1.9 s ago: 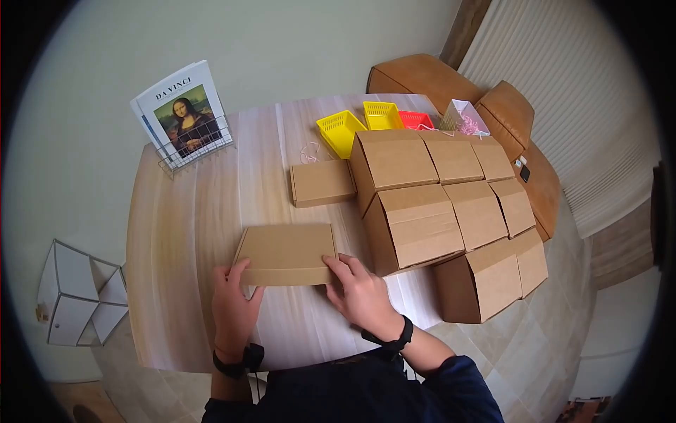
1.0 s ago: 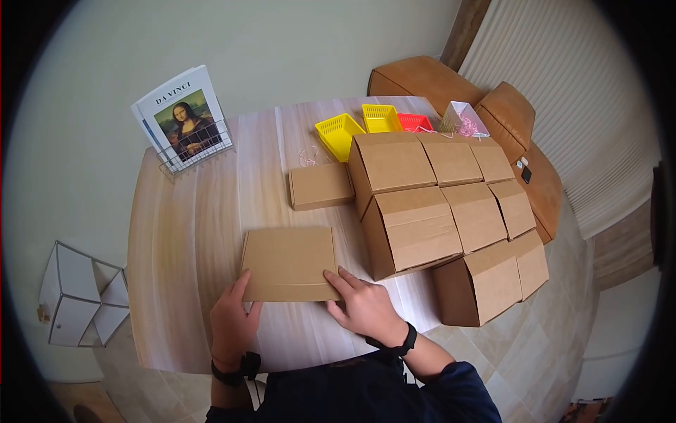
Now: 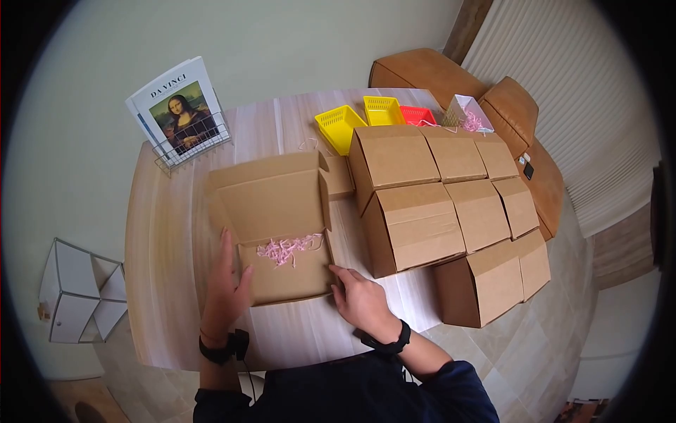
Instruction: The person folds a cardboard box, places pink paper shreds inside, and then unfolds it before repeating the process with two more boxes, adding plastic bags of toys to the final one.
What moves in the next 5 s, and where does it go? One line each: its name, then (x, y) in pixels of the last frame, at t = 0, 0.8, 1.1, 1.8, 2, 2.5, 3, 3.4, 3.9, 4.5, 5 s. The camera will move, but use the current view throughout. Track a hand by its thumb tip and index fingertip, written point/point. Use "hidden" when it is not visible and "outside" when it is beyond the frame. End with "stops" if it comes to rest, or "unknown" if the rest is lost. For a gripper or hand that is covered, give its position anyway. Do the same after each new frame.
small bunch of pink paper shreds: (286, 249) (286, 249) (286, 253) (279, 241) (288, 213) (289, 246) (290, 243) (300, 206) (450, 94) (503, 83) (479, 119)
left hand: (248, 271)/(228, 233) (272, 278)/(265, 252) (279, 270)/(271, 242) (281, 252)/(288, 232) (285, 241)/(295, 206) (279, 254)/(277, 245) (299, 257)/(306, 240) (283, 223)/(295, 196) (449, 98)/(436, 73) (498, 81)/(494, 71) (464, 93)/(463, 89)
right hand: (337, 287)/(335, 267) (310, 272)/(315, 250) (293, 265)/(307, 234) (285, 243)/(286, 236) (297, 212)/(295, 207) (298, 246)/(302, 243) (291, 251)/(282, 250) (292, 214)/(292, 206) (444, 91)/(441, 94) (504, 78)/(500, 81) (488, 95)/(485, 100)

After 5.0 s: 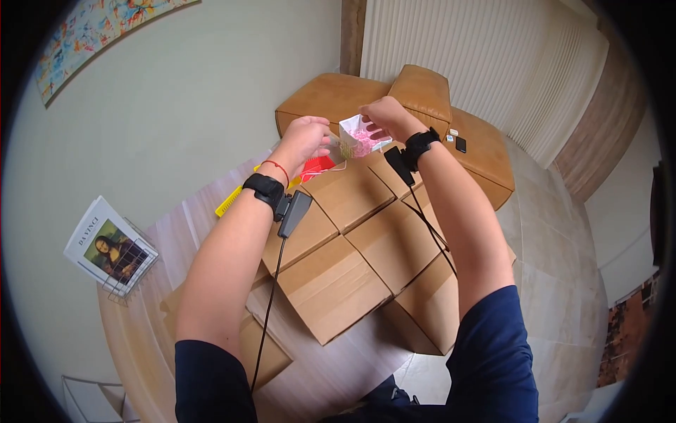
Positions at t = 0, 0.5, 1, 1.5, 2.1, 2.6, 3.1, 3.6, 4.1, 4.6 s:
wide flat cardboard mailer box: (254, 338) (254, 338) (254, 338) (222, 345) (198, 347) (141, 367) (137, 367) stops
small cardboard mailer box: (249, 260) (249, 260) (249, 260) (249, 260) (249, 260) (249, 260) (249, 260) (249, 260) (243, 266) (233, 267)
left hand: (327, 128)/(328, 123) (292, 133)/(303, 124) (206, 311)/(205, 305) (223, 392)/(217, 392) (202, 396)/(204, 402) (149, 412)/(150, 410) (143, 410)/(146, 410) (134, 405)/(123, 406) (203, 319)/(196, 311) (218, 300)/(206, 290)
right hand: (362, 110)/(363, 117) (322, 117)/(326, 130) (232, 320)/(248, 316) (275, 350)/(276, 337) (251, 362)/(251, 350) (182, 393)/(176, 376) (174, 401)/(170, 385) (182, 353)/(184, 332) (236, 295)/(258, 271) (242, 292)/(257, 269)

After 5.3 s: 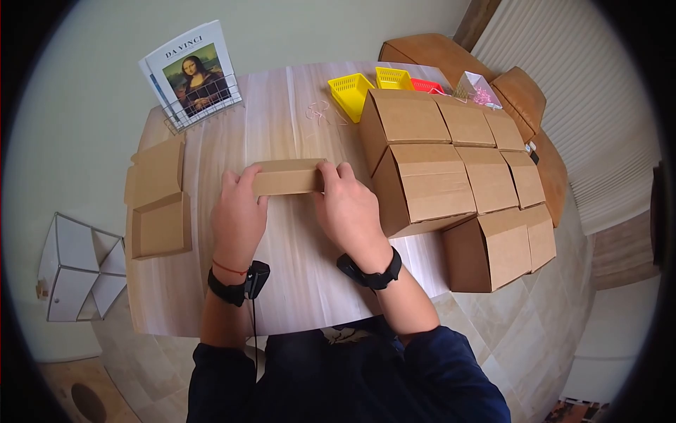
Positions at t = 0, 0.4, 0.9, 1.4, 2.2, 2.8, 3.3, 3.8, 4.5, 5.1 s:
small cardboard mailer box: (288, 177) (294, 202) (292, 214) (288, 220) (289, 222) (290, 228) (292, 229) (300, 233) (290, 206) (294, 216)
left hand: (261, 194)/(257, 168) (268, 225)/(260, 198) (264, 241)/(259, 214) (256, 248)/(255, 221) (250, 244)/(254, 217) (254, 252)/(258, 223) (260, 260)/(265, 241) (270, 262)/(275, 252) (269, 245)/(256, 214) (286, 243)/(286, 223)
right hand: (320, 196)/(324, 169) (328, 220)/(330, 201) (327, 239)/(330, 218) (325, 244)/(330, 233) (320, 247)/(322, 225) (323, 255)/(325, 230) (328, 260)/(329, 241) (338, 246)/(345, 231) (336, 245)/(335, 226) (314, 239)/(311, 220)

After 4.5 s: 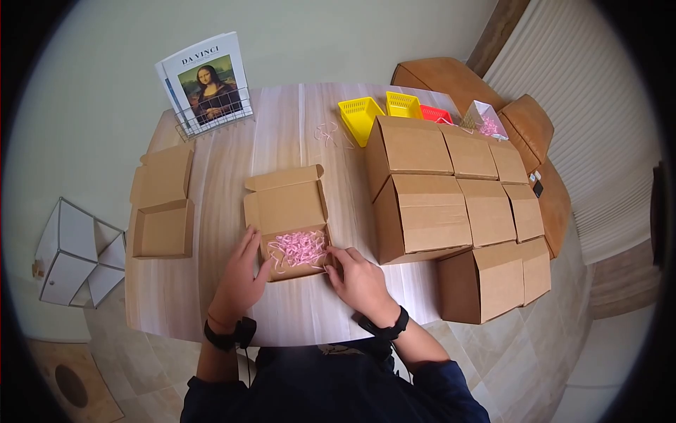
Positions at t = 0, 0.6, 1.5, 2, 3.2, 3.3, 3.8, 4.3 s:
bunch of pink paper shreds: (297, 249) (296, 249) (298, 211) (392, 177) (520, 89) (509, 103) (507, 125) hidden
left hand: (267, 262)/(257, 231) (283, 262)/(285, 242) (282, 206)/(288, 198) (380, 189)/(394, 171) (518, 90)/(521, 99) (505, 107)/(508, 106) (512, 106)/(511, 106) (496, 122)/(492, 125)
right hand: (332, 267)/(333, 250) (311, 260)/(310, 242) (296, 221)/(297, 202) (394, 207)/(409, 186) (532, 79)/(523, 88) (517, 87)/(509, 103) (529, 92)/(517, 113) (502, 93)/(487, 117)

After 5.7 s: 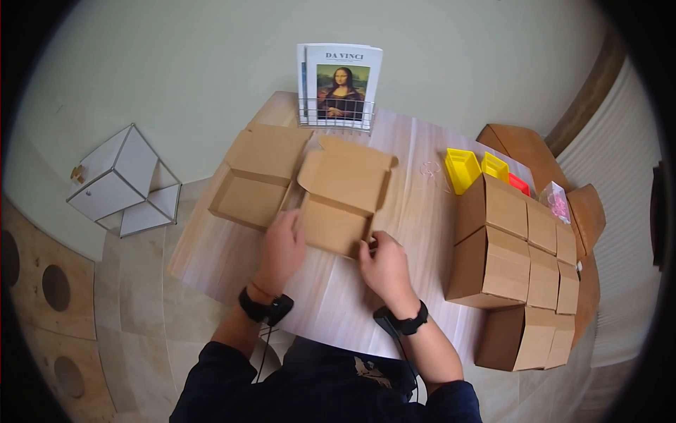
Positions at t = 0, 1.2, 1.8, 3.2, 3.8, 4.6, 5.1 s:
wide flat cardboard mailer box: (260, 176) (260, 176) (288, 186) (413, 143) (414, 139) (418, 146) (418, 146)
small cardboard mailer box: (340, 201) (255, 175) (265, 176) (403, 132) stops
left hand: (301, 227)/(298, 212) (219, 193)/(208, 185) (229, 207)/(223, 201) (382, 149)/(381, 145) (385, 149)/(370, 136) (471, 277)/(474, 253) (481, 302)/(482, 267)
right hand: (364, 243)/(373, 236) (268, 215)/(280, 193) (290, 209)/(297, 198) (431, 161)/(434, 153) (433, 157)/(438, 147) (525, 276)/(526, 271) (530, 288)/(530, 288)

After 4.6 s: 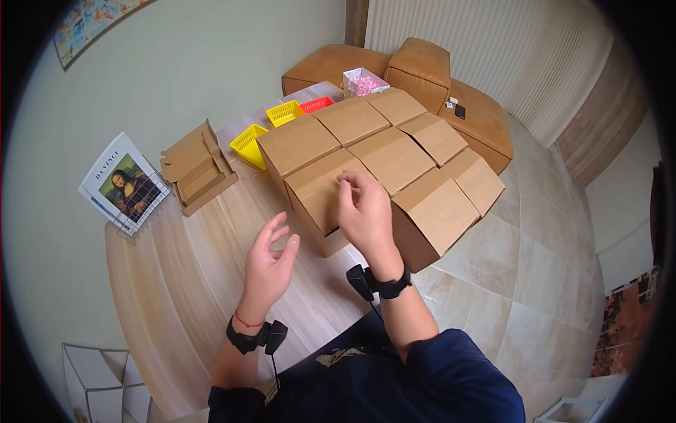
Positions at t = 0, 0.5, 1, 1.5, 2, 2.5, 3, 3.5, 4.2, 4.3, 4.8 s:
tall cardboard box: (324, 197) (331, 195) (307, 222) (240, 263) (237, 270) (240, 276) (242, 277) (243, 276) (244, 276) (243, 279) (242, 271)
left hand: (294, 239)/(283, 216) (328, 246)/(304, 216) (295, 266)/(271, 237) (209, 317)/(196, 292) (200, 328)/(191, 304) (228, 327)/(205, 302) (230, 331)/(212, 311) (235, 331)/(214, 306) (217, 324)/(190, 295) (203, 313)/(172, 280) (221, 276)/(193, 242)
right hand: (345, 186)/(344, 179) (368, 186)/(373, 183) (352, 211)/(355, 209) (277, 258)/(273, 242) (274, 267)/(277, 267) (278, 295)/(277, 274) (287, 302)/(282, 280) (289, 299)/(285, 282) (283, 298)/(287, 298) stops

